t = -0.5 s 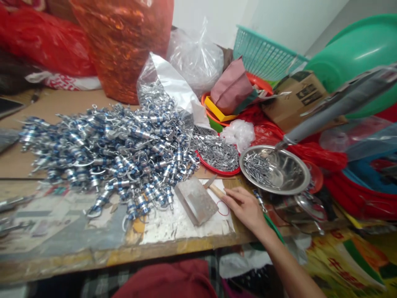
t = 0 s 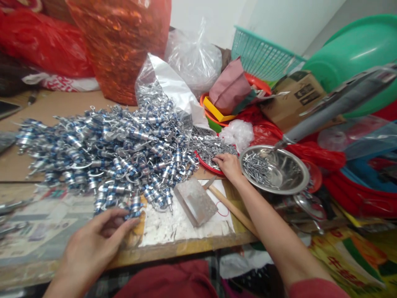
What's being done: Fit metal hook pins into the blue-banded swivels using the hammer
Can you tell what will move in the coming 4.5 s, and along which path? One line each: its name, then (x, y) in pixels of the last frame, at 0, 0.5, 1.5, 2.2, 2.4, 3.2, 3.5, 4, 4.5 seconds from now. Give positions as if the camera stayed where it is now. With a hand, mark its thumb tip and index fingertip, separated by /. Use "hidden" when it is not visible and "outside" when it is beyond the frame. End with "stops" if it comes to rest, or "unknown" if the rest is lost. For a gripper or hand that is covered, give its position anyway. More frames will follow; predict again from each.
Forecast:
blue-banded metal swivel: (133, 209) (130, 205) (191, 203) (193, 206) (194, 207) (196, 211) (193, 216) (194, 217) (194, 221)
left hand: (140, 220)/(133, 218) (137, 214)/(130, 201) (183, 201)/(188, 203) (189, 204)/(195, 200) (189, 206)/(196, 204) (193, 207)/(192, 210) (190, 212)/(192, 217) (193, 214)/(188, 195) (197, 214)/(190, 190)
right hand: (215, 159)/(214, 159) (222, 159)/(221, 159) (199, 196)/(193, 200) (199, 199)/(196, 206) (198, 200)/(194, 207) (212, 226)/(199, 222) (208, 231)/(196, 227) (200, 231)/(194, 222) (223, 166)/(218, 166)

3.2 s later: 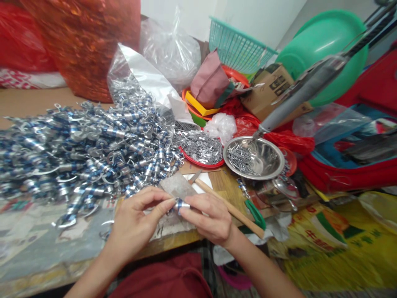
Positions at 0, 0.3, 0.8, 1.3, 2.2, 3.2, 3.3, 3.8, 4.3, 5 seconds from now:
wooden-handled hammer: (226, 204) (226, 204) (226, 204) (226, 204) (226, 204) (211, 214) (213, 213) (215, 190) (223, 194) (223, 194)
blue-banded metal swivel: (181, 205) (177, 211) (179, 212) (179, 215) (175, 212) (177, 215) (177, 215) (178, 216) (179, 218) (175, 208)
left hand: (174, 201)/(174, 205) (170, 206)/(173, 211) (175, 209)/(170, 191) (179, 208)/(172, 186) (176, 209)/(167, 186) (177, 209)/(166, 185) (177, 209)/(165, 185) (176, 209)/(166, 189) (174, 217)/(162, 193) (174, 207)/(176, 204)
right hand: (193, 218)/(180, 215) (190, 223)/(176, 220) (182, 224)/(175, 216) (208, 160)/(203, 160) (181, 212)/(170, 208) (224, 219)/(206, 202) (226, 224)/(207, 207) (213, 191)/(210, 179) (201, 155)/(200, 152) (181, 203)/(171, 205)

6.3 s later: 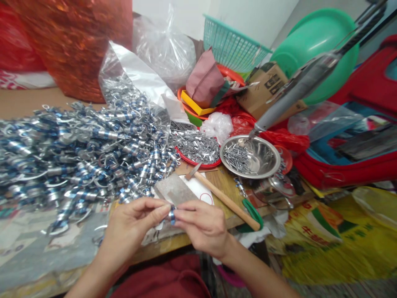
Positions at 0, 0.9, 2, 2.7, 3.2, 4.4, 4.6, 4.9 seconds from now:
wooden-handled hammer: (222, 197) (222, 197) (222, 197) (222, 197) (222, 197) (210, 215) (213, 199) (213, 195)
left hand: (170, 208)/(171, 208) (164, 208)/(165, 201) (170, 207)/(156, 179) (170, 209)/(154, 178) (170, 208)/(156, 179) (172, 211)/(154, 178) (171, 210)/(164, 189) (170, 210)/(171, 210)
right hand: (179, 221)/(171, 217) (181, 225)/(169, 219) (202, 154)/(199, 153) (201, 158)/(197, 157) (174, 208)/(171, 211) (218, 226)/(201, 207) (213, 206)/(208, 189) (207, 170)/(203, 167)

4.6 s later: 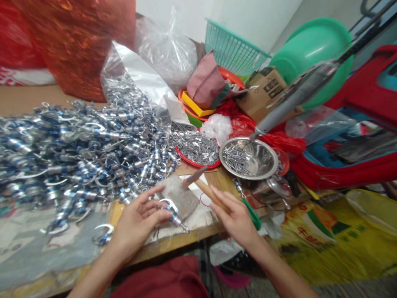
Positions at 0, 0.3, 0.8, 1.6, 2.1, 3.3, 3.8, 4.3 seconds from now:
blue-banded metal swivel: (174, 217) (176, 214) (176, 207) (174, 207) (174, 211) (172, 213) stops
left hand: (173, 210)/(164, 189) (171, 210)/(172, 210) (172, 207)/(176, 202) (171, 206)/(172, 206) (172, 208)/(173, 210) (172, 212)/(161, 183) stops
right hand: (214, 207)/(208, 189) (208, 170)/(203, 168) (202, 156)/(199, 155) (183, 218)/(173, 213) (185, 217)/(172, 215) (194, 175)/(191, 178) (171, 201)/(163, 196) (213, 198)/(211, 192)

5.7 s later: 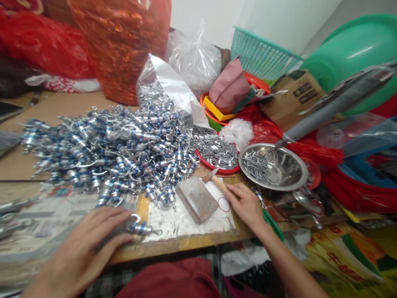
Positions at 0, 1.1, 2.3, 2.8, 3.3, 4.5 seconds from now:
wooden-handled hammer: (226, 191) (246, 202) stops
blue-banded metal swivel: (140, 228) (200, 204) (196, 207) (196, 213) (194, 212) (193, 211)
left hand: (127, 234)/(135, 218) (194, 204)/(198, 197) (192, 203)/(192, 197) (197, 206)/(186, 185) (191, 206)/(179, 184) (192, 206)/(179, 186)
right hand: (228, 190)/(224, 184) (216, 167)/(212, 166) (203, 213)/(194, 208) (223, 159)/(218, 158) (224, 160)/(220, 157) (200, 197)/(193, 195)

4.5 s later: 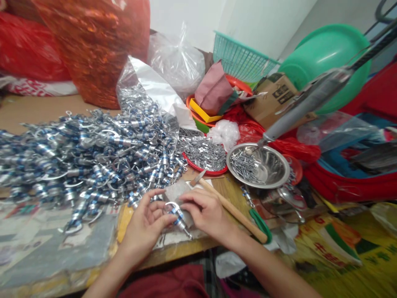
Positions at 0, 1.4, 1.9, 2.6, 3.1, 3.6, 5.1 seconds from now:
wooden-handled hammer: (228, 206) (225, 201) (217, 225) (224, 205) stops
left hand: (177, 214)/(165, 193) (177, 214)/(164, 193) (178, 214)/(163, 191) (179, 215)/(180, 215) (178, 214)/(180, 208) (175, 213)/(180, 210) (176, 215)/(168, 185)
right hand: (186, 203)/(178, 201) (218, 204)/(215, 192) (224, 235)/(207, 215) (207, 163)/(203, 162) (204, 166)/(201, 166) (181, 216)/(181, 207) (210, 162)/(206, 156)

